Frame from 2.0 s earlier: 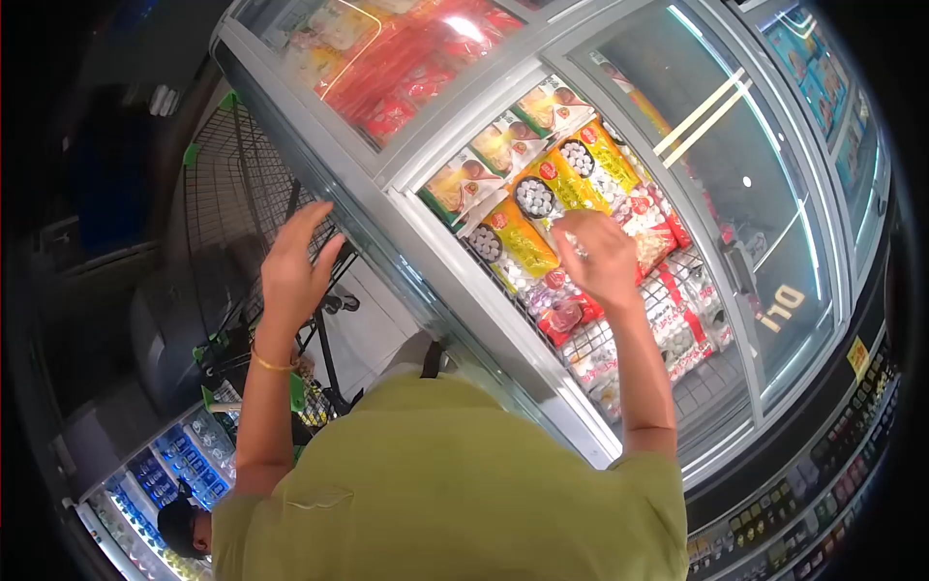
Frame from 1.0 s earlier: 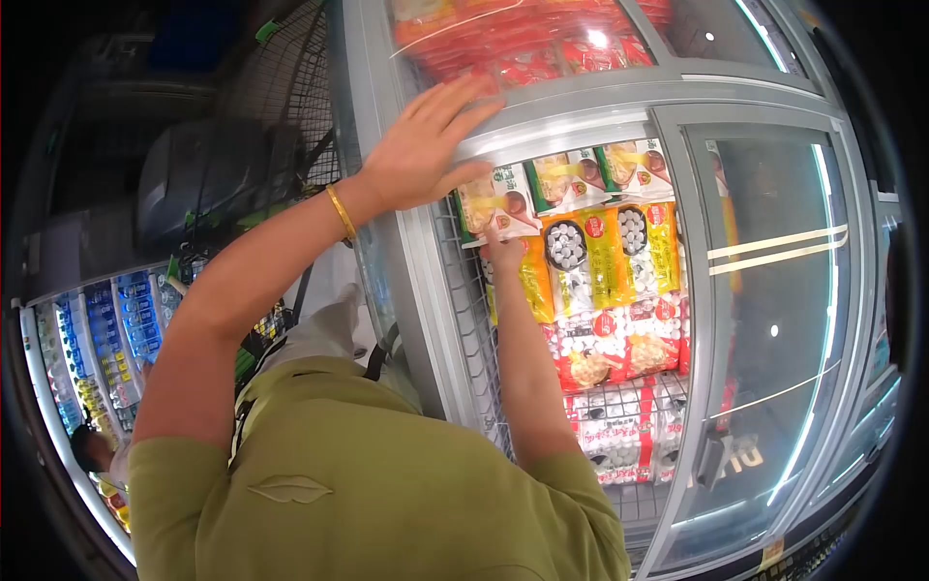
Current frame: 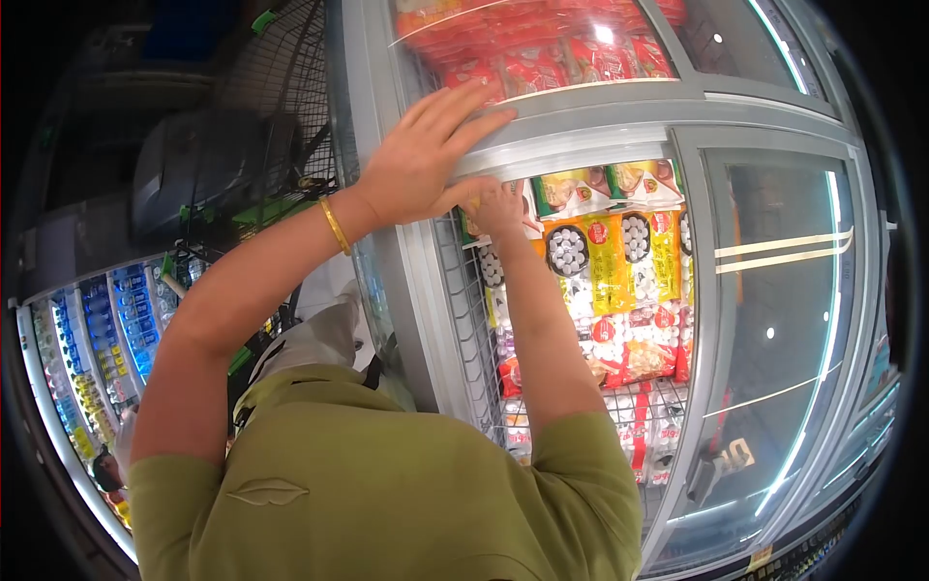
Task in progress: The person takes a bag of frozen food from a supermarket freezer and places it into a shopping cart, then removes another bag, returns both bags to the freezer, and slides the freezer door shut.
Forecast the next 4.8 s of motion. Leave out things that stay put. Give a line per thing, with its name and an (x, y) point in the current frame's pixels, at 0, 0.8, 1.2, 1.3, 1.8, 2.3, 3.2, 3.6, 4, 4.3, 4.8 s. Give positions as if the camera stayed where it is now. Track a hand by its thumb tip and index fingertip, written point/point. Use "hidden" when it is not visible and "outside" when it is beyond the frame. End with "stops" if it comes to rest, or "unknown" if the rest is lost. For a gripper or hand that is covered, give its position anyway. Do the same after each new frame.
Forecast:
yellow bag of sesame rice balls: (585, 264) (585, 264) (589, 267) (590, 268) (576, 318) (480, 515) (392, 303) (393, 302) (400, 300) (381, 313) (372, 330)
right hand: (465, 207)/(484, 170) (593, 337)/(597, 337) (588, 305)/(584, 309) (589, 302)/(583, 309) (592, 341)/(594, 336) outside/(509, 567) (414, 370)/(461, 348) (429, 367)/(461, 341) (469, 377)/(481, 346) (418, 370)/(444, 348) (419, 380)/(448, 349)

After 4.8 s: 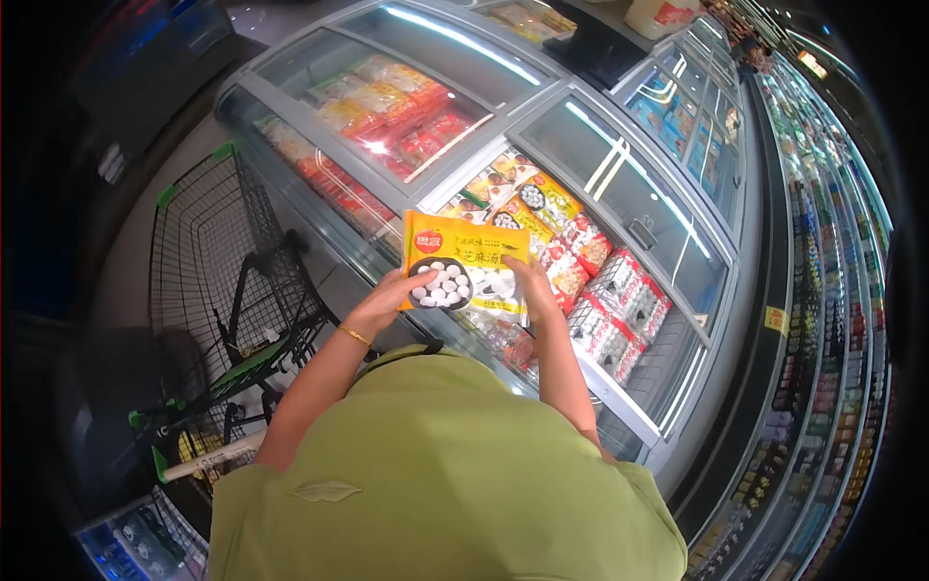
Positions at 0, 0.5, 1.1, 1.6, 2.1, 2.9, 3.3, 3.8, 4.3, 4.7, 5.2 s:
yellow bag of sesame rice balls: (466, 266) (392, 270) (349, 302) (324, 303) (261, 303) (280, 306) (269, 302) (258, 302) stops
wire shopping cart with green trim: (232, 283) (232, 283) (232, 283) (232, 283) (232, 283) (232, 283) (232, 283) (232, 283) (219, 303) (211, 295) (199, 286)
left hand: (437, 273)/(443, 269) (323, 298)/(342, 275) (287, 335)/(296, 315) (250, 334)/(264, 318) (211, 341)/(216, 327) (250, 316)/(250, 316) (237, 329)/(233, 324) (201, 375)/(183, 354) (241, 437)/(242, 438) (215, 434)/(219, 435) (178, 413)/(181, 411)
right hand: (509, 260)/(504, 250) (451, 250)/(414, 249) (365, 294)/(355, 288) (330, 299)/(327, 289) (244, 289)/(243, 290) (252, 296)/(263, 298) (246, 325)/(250, 315) (282, 376)/(274, 362) (293, 397)/(287, 379) (385, 421)/(388, 407) (399, 439)/(404, 425)

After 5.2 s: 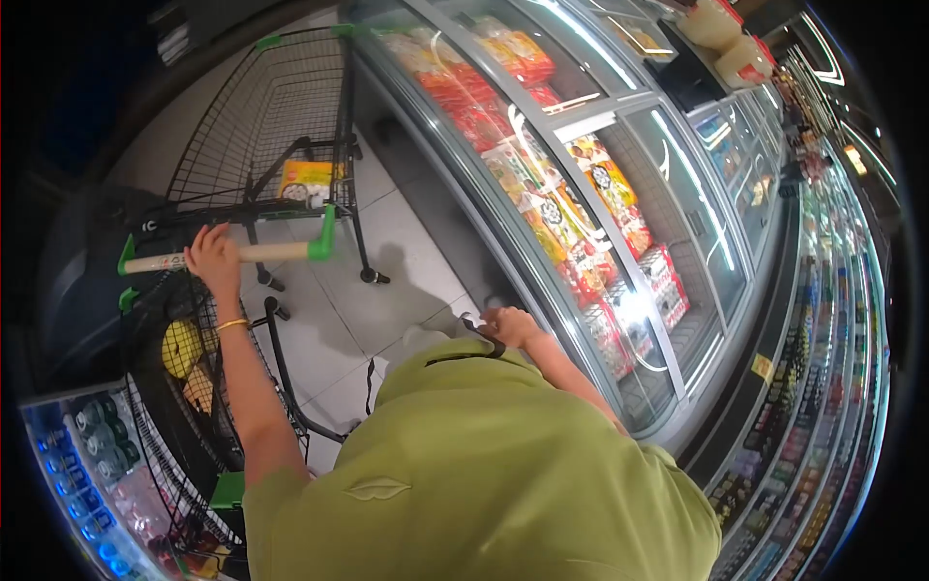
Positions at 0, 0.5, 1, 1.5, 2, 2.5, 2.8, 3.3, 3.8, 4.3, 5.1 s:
yellow bag of sesame rice balls: (603, 194) (603, 194) (603, 194) (603, 194) (563, 218) (571, 216) (613, 210) (629, 176) (558, 154) stops
wire shopping cart with green trim: (276, 145) (283, 141) (335, 102) stops
left hand: (231, 239)/(232, 242) (222, 238)/(226, 245) (382, 137)/(379, 127) (621, 194)/(619, 190) (556, 208)/(548, 204) (563, 202)/(554, 203) (609, 190)/(587, 196) (636, 139)/(631, 145) (552, 110)/(545, 120) (545, 109)/(535, 111) (537, 113)/(526, 116)
right hand: (483, 328)/(486, 318) (521, 277)/(521, 273) (648, 212)/(643, 214) (607, 235)/(603, 240) (570, 237)/(571, 246) (588, 222)/(582, 225) (639, 222)/(630, 223) (670, 195)/(653, 189) (606, 147)/(597, 148) (596, 148)/(592, 151) (597, 148)/(598, 148)

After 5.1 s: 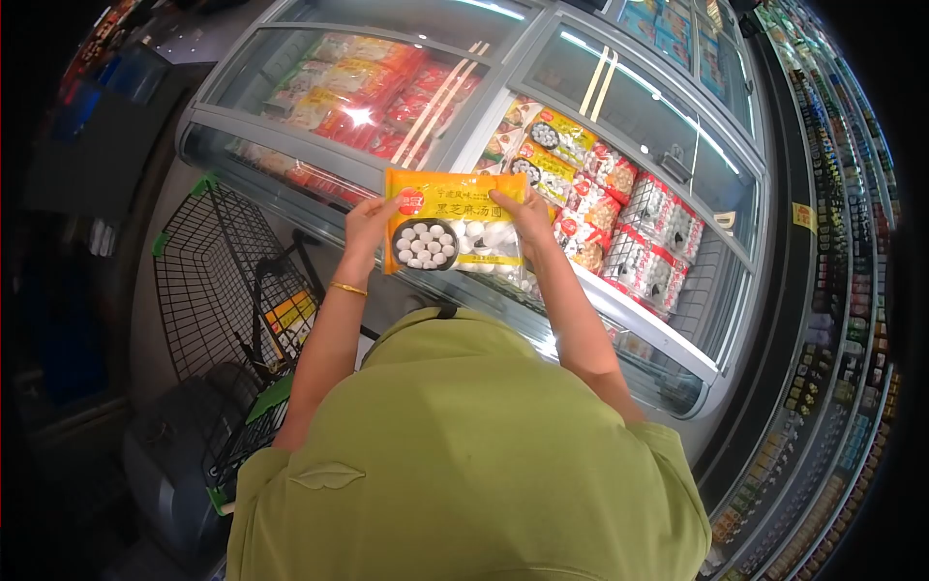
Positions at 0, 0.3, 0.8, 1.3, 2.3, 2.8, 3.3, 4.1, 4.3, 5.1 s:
left hand: (400, 199)/(395, 203) (399, 198)/(396, 202) (401, 200)/(397, 204) (401, 200)/(398, 203) (401, 200)/(397, 204) (400, 202)/(397, 206) (395, 201)/(393, 207) (416, 255)/(418, 249) (413, 253)/(416, 247) (380, 258)/(390, 245)
right hand: (496, 194)/(499, 183) (496, 194)/(498, 185) (498, 195)/(499, 187) (500, 197)/(504, 185) (502, 189)/(502, 183) (502, 183)/(498, 183) (495, 216)/(505, 196) (535, 211)/(527, 217) (534, 216)/(527, 222) (488, 202)/(482, 193)

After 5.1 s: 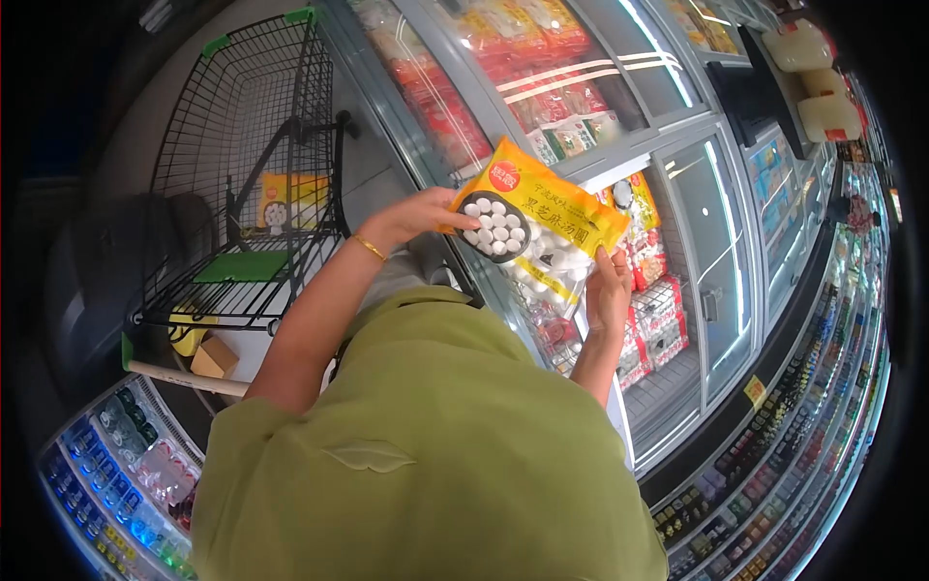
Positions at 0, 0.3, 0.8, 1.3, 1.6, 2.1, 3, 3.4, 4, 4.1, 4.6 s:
yellow bag of sesame rice balls: (539, 227) (479, 147) (263, 134) (295, 203) (284, 209) (284, 235) (284, 235) hidden hidden hidden hidden
wire shopping cart with green trim: (258, 167) (258, 167) (258, 167) (258, 167) (258, 167) (224, 151) (270, 186) (275, 208) (275, 173) stops
left hand: (480, 224)/(488, 215) (386, 156)/(395, 144) (220, 156)/(218, 153) (261, 210)/(257, 205) (279, 165)/(275, 165) (304, 134)/(289, 108) (333, 202)/(313, 177) (346, 232)/(333, 214) (506, 232)/(513, 214) (576, 249)/(585, 241) (629, 257)/(632, 244)
right hand: (603, 249)/(601, 236) (528, 146)/(526, 125) (262, 107)/(261, 108) (278, 197)/(284, 195) (250, 193)/(251, 195) (331, 161)/(330, 160) (503, 272)/(500, 265) (584, 326)/(585, 319) (627, 337)/(628, 336) (629, 335)/(627, 337) (623, 308)/(618, 306)

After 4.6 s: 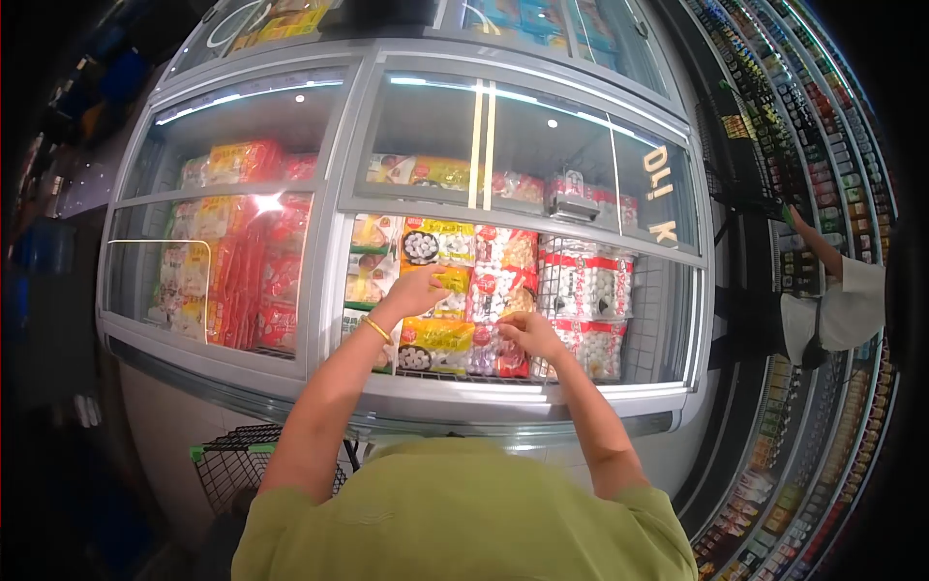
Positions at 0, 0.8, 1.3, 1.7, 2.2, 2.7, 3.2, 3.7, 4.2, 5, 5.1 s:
yellow bag of sesame rice balls: (440, 290) (443, 230) (475, 260) (501, 392) (452, 452) (452, 455) (449, 439) (449, 418) (448, 410) stops
left hand: (447, 295)/(443, 272) (441, 199)/(438, 212) (423, 235)/(446, 248) (376, 331)/(442, 327) (385, 442)/(427, 424) (394, 450)/(407, 425) (416, 444)/(417, 415) (426, 420)/(417, 389) (391, 384)/(406, 374) (391, 386)/(406, 374) unknown
right hand: (503, 325)/(502, 321) (467, 212)/(467, 216) (498, 261)/(490, 260) (603, 452)/(562, 407) (524, 436)/(499, 416) (546, 443)/(501, 425) (522, 429)/(492, 411) (522, 404)/(492, 391) (528, 396)/(496, 384) stops

